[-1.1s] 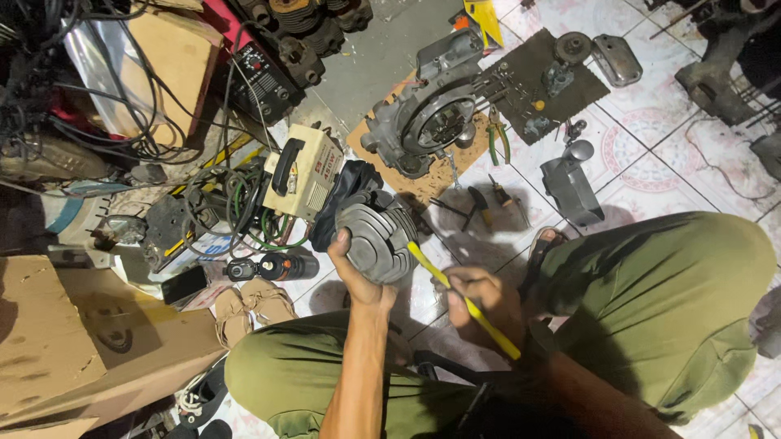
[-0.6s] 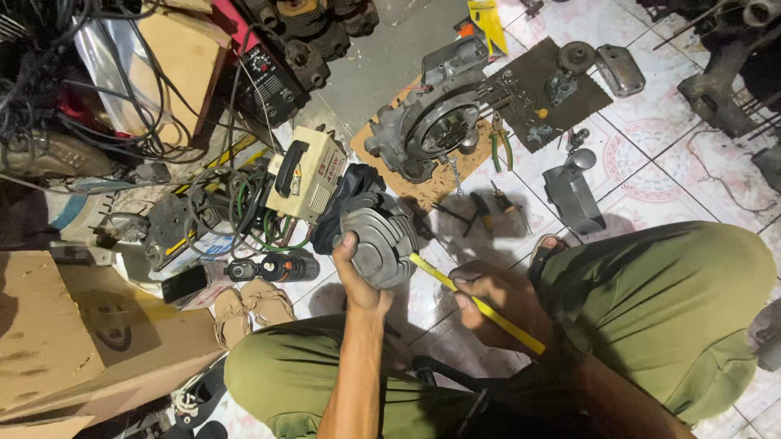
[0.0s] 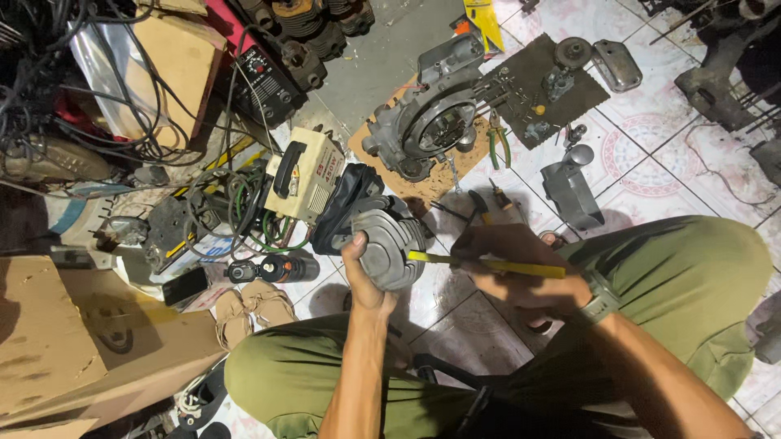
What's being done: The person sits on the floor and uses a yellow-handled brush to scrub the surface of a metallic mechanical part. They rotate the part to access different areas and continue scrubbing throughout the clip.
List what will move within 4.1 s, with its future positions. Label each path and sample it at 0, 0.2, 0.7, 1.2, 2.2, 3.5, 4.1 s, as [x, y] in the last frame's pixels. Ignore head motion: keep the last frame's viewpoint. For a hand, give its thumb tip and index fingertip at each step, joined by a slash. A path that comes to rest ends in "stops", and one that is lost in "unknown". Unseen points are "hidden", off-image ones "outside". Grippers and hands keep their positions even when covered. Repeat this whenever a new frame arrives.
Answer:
yellow-handled brush: [486, 265] [481, 257] [479, 259] [487, 258] [482, 259] [461, 312] [446, 318]
left hand: [358, 237]/[384, 229] [361, 224]/[385, 245] [369, 223]/[392, 244] [366, 227]/[396, 229] [359, 227]/[388, 235] [347, 241]/[374, 215] [343, 241]/[369, 218]
right hand: [463, 274]/[459, 269] [449, 270]/[451, 266] [451, 273]/[452, 266] [461, 268]/[461, 262] [434, 255]/[441, 250] [449, 303]/[450, 302] [436, 311]/[442, 305]

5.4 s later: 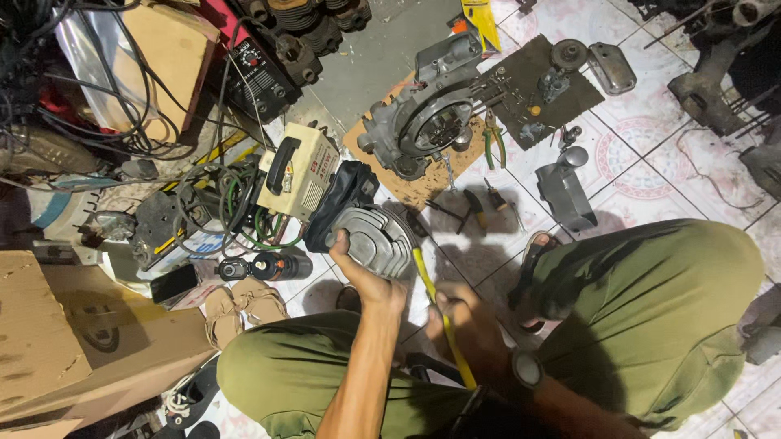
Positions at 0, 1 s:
finned metal cylinder head: [376, 240] [364, 220]
yellow-handled brush: [445, 320] [492, 175]
left hand: [343, 240]/[367, 219] [325, 221]/[361, 207]
right hand: [433, 311]/[445, 306] [476, 198]/[475, 182]

